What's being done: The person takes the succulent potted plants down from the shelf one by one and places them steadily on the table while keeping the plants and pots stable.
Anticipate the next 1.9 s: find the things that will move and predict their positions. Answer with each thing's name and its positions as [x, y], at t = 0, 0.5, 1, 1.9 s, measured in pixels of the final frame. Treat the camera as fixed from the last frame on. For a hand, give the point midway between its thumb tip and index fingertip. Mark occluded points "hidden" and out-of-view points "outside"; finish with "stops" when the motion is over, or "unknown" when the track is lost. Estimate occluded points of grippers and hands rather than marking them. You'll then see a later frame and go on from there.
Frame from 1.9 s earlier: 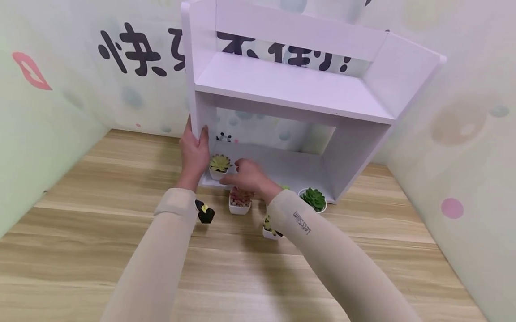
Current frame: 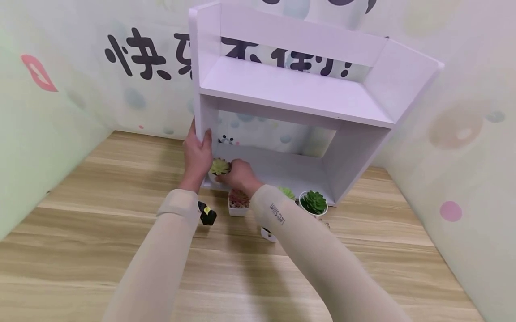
pale yellow-green succulent in white pot: [219, 171] [224, 168] [232, 172] [232, 220]
right hand: [222, 174] [226, 174] [235, 179] [237, 221]

